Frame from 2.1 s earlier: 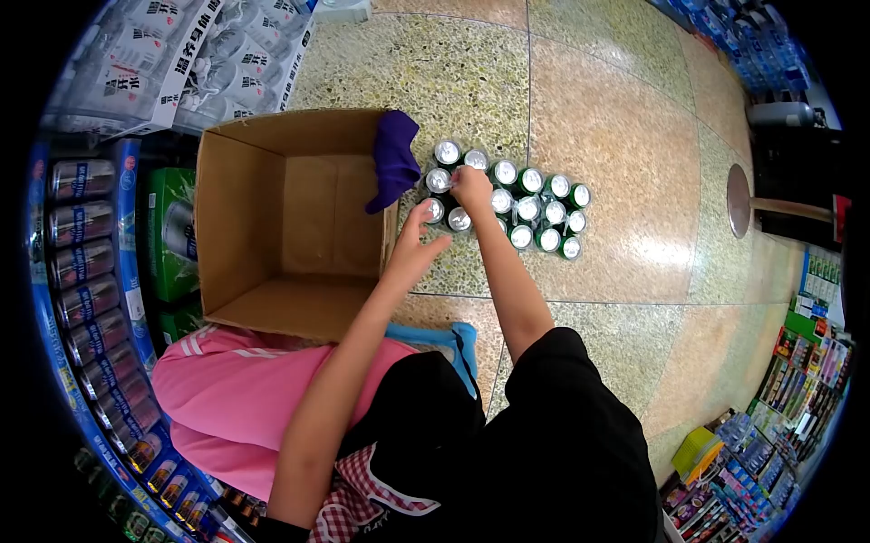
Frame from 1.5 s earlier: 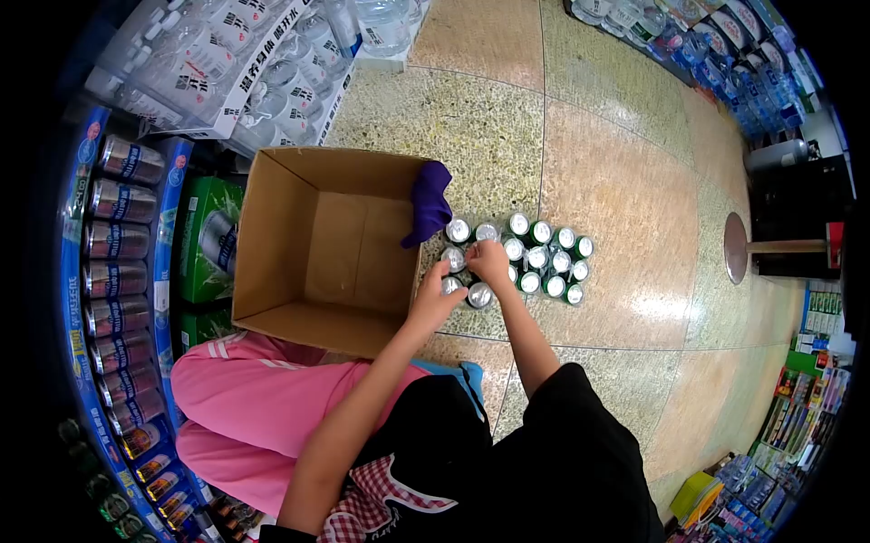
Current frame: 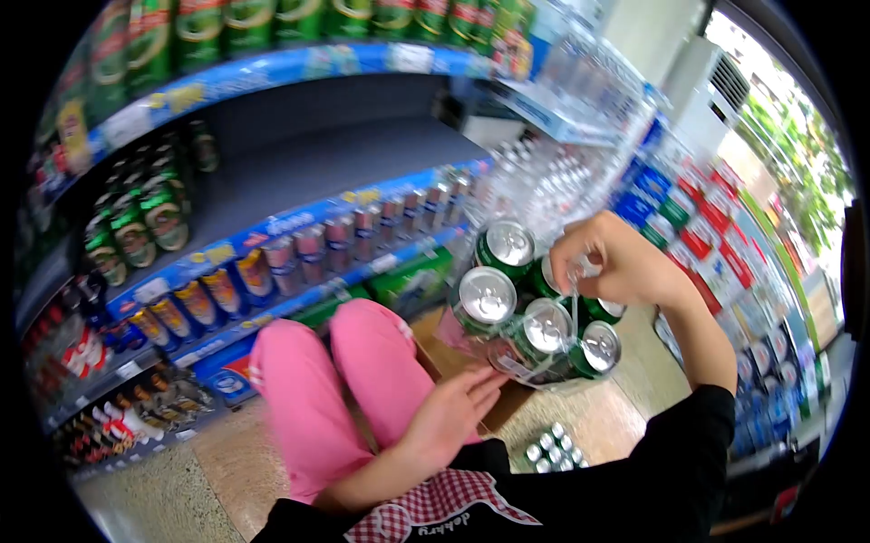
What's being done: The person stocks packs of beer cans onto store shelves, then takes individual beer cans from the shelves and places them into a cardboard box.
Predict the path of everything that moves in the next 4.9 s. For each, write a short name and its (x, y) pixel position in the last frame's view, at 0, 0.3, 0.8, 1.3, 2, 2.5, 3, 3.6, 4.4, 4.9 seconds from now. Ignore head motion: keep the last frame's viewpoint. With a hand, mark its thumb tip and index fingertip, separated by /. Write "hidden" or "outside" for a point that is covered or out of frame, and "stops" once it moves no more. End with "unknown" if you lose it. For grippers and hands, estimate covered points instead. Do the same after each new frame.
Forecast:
shrink-wrapped six-pack of green beer cans: (530, 310) (415, 231) (293, 162) (265, 152) (262, 155) (257, 157) (260, 159) (245, 166) (246, 174) (246, 174)
left hand: (476, 370)/(495, 367) (387, 315)/(405, 310) (285, 223)/(309, 203) (253, 197)/(270, 178) (257, 200)/(281, 190) (239, 210)/(209, 190) (236, 203)/(203, 187) (223, 213)/(188, 197) (267, 244)/(227, 210) (441, 295)/(422, 242)
right hand: (588, 287)/(572, 285) (466, 206)/(449, 211) (306, 146)/(295, 144) (275, 149)/(263, 148) (260, 134)/(255, 133) (264, 123)/(246, 120) (299, 175)/(314, 144) (285, 185)/(302, 150) (314, 198)/(337, 158) (467, 275)/(483, 246)

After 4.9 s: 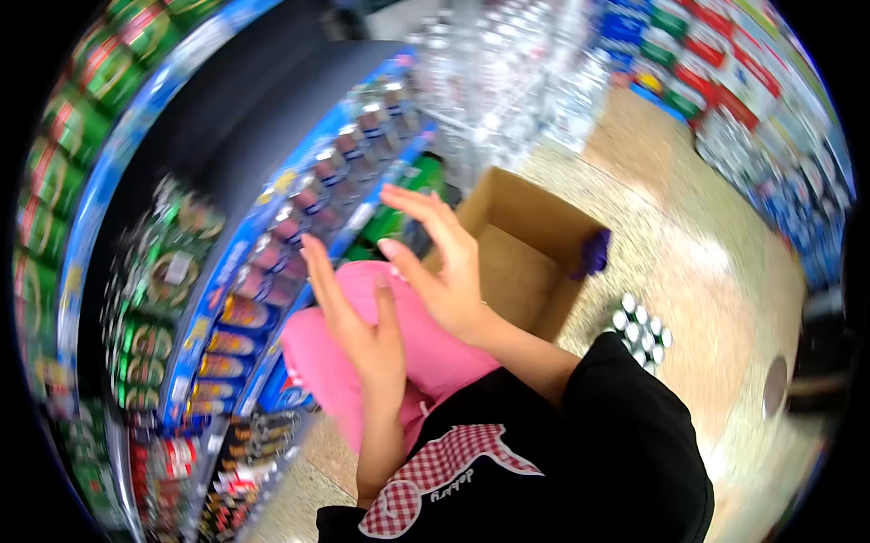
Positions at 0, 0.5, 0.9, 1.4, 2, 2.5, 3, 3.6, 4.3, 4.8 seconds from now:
shrink-wrapped six-pack of green beer cans: (629, 323) (629, 323) (629, 323) (623, 326) (622, 329) (632, 345) (637, 311) (405, 221) (251, 271) (331, 343)
left hand: (378, 279)/(314, 239) (586, 307)/(582, 260) (616, 334)/(611, 305) (607, 331)/(601, 312) (601, 328)/(595, 314) (594, 327)/(589, 311) (590, 356)/(586, 307) (407, 336)/(355, 288) (318, 314)/(202, 334) (362, 405)/(260, 383)
right hand: (387, 247)/(387, 200) (606, 289)/(618, 272) (641, 315)/(646, 315) (622, 324)/(628, 332) (623, 324)/(627, 334) (640, 343)/(642, 349) (667, 312)/(672, 309) (394, 193)/(381, 203) (202, 227)/(208, 238) (297, 354)/(301, 352)

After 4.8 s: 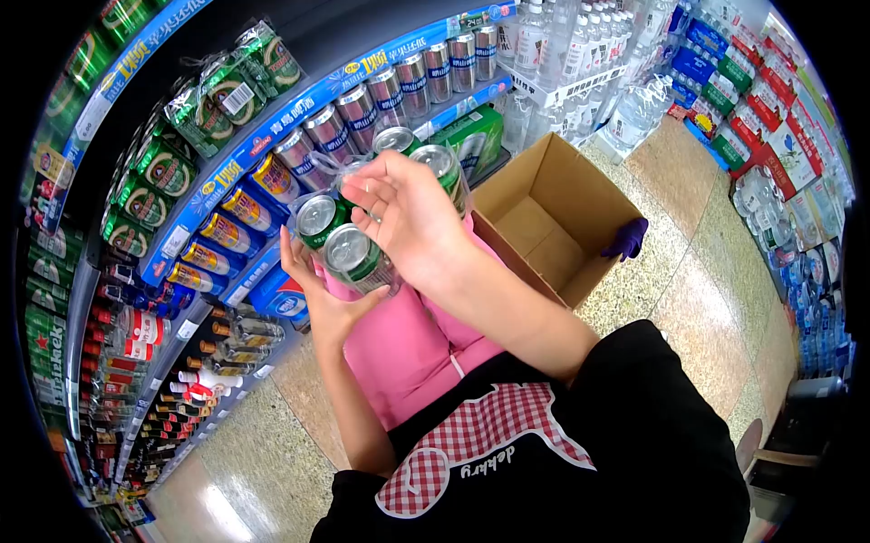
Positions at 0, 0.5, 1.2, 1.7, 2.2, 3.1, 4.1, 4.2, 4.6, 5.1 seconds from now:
shrink-wrapped six-pack of green beer cans: (231, 92) (231, 92) (231, 92) (231, 92) (225, 84) (259, 59) (287, 40) (285, 40) (286, 31) (298, 29)
shrink-wrapped six-pack of green beer cans: (377, 210) (370, 223) (385, 230) stops
left hand: (389, 285)/(281, 230) (379, 301)/(283, 236) (385, 321)/(284, 245) (215, 142)/(173, 146) (223, 128)/(177, 131) (232, 115)/(210, 97) (279, 78)/(258, 69) (280, 82)/(259, 69) (294, 74)/(276, 57) (251, 72)/(233, 67)
right hand: (365, 166)/(367, 171) (425, 228)/(397, 213) (452, 238)/(435, 165) (265, 88)/(248, 58) (236, 79)/(209, 58) (258, 109)/(282, 51) (327, 34)/(342, 12) (306, 51)/(320, 12) (296, 62)/(300, 30) (316, 65)/(321, 31)

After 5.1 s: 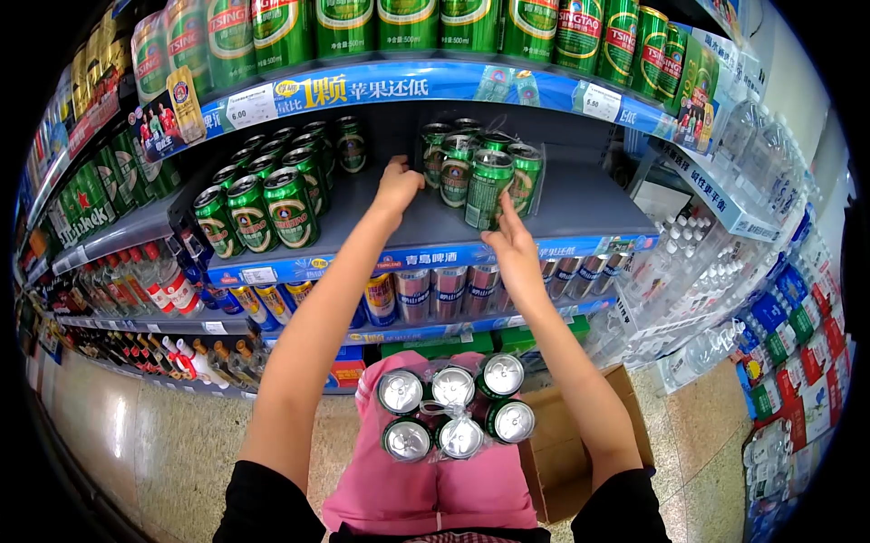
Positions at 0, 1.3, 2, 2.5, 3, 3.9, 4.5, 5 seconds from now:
shrink-wrapped six-pack of green beer cans: (483, 171) (429, 172) (398, 186) stops
shrink-wrapped six-pack of green beer cans: (455, 409) (455, 409) (455, 409) (455, 409) (453, 405) (471, 421) (592, 239) (568, 177)
left hand: (421, 182)/(405, 156) (377, 217)/(370, 175) (350, 244)/(335, 196) (339, 256)/(324, 201) (410, 477)/(371, 407) (439, 479)/(385, 416) (563, 294)/(521, 203) (557, 205)/(529, 166)
right hand: (484, 233)/(504, 194) (500, 215)/(492, 172) (472, 220)/(466, 179) (470, 233)/(479, 184) (512, 453)/(531, 384) (505, 469)/(525, 432) (615, 303)/(632, 262) (604, 213)/(607, 188)

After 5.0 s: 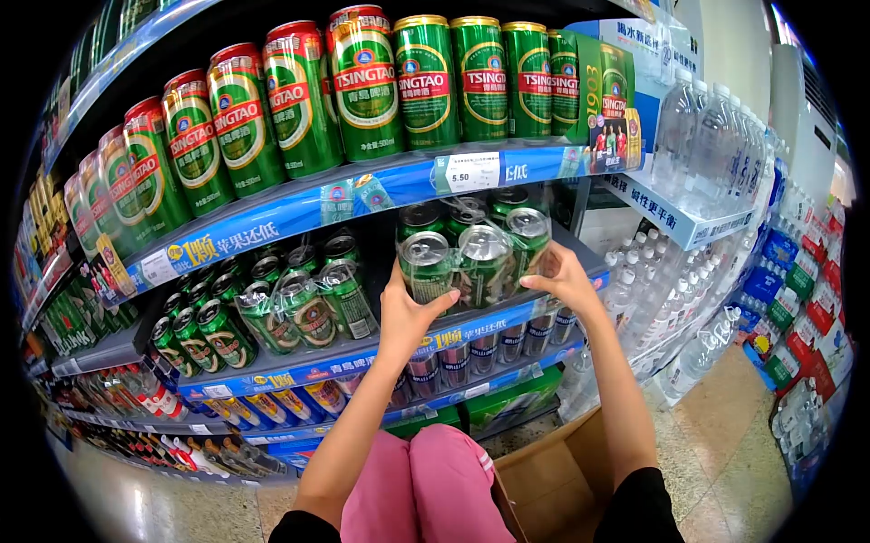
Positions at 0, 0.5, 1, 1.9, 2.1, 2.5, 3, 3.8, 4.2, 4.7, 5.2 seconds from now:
shrink-wrapped six-pack of green beer cans: (473, 252) (452, 256) (450, 264) (431, 267) stops
left hand: (457, 294)/(425, 256) (442, 290)/(414, 264) (443, 324)/(393, 284) (439, 358)/(402, 311) (453, 368)/(419, 318) (553, 458)/(565, 436) outside outside outside outside outside
right hand: (520, 282)/(522, 250) (497, 279)/(499, 256) (496, 281)/(496, 248) (485, 285)/(499, 255) (497, 295)/(524, 262) (586, 422)/(599, 410) outside outside outside outside outside

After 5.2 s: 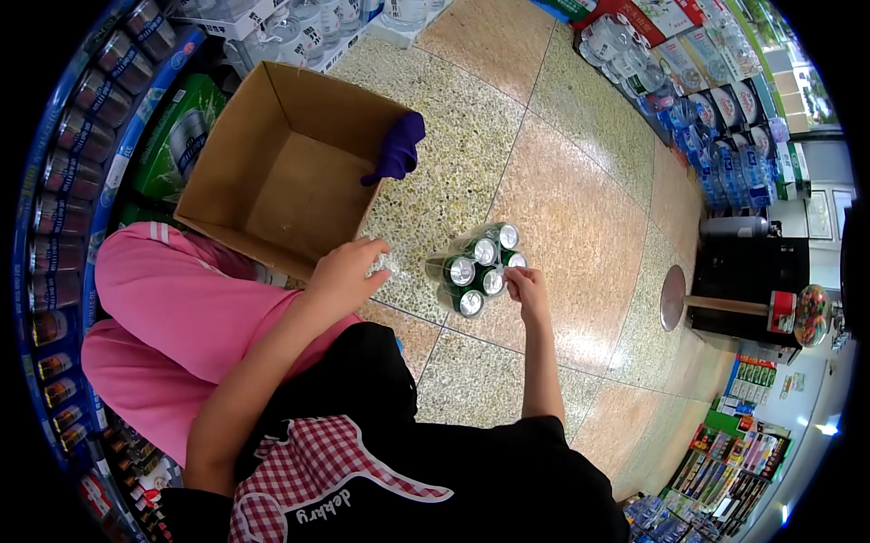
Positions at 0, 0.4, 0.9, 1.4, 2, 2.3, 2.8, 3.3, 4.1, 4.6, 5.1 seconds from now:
shrink-wrapped six-pack of green beer cans: (480, 269) (445, 241) (259, 166) hidden hidden hidden hidden hidden hidden hidden hidden
left hand: (388, 273)/(384, 250) (421, 294)/(367, 215) (302, 306)/(169, 192) unknown
right hand: (506, 268)/(504, 281) (518, 231)/(506, 264) (252, 7)/(261, 107) unknown

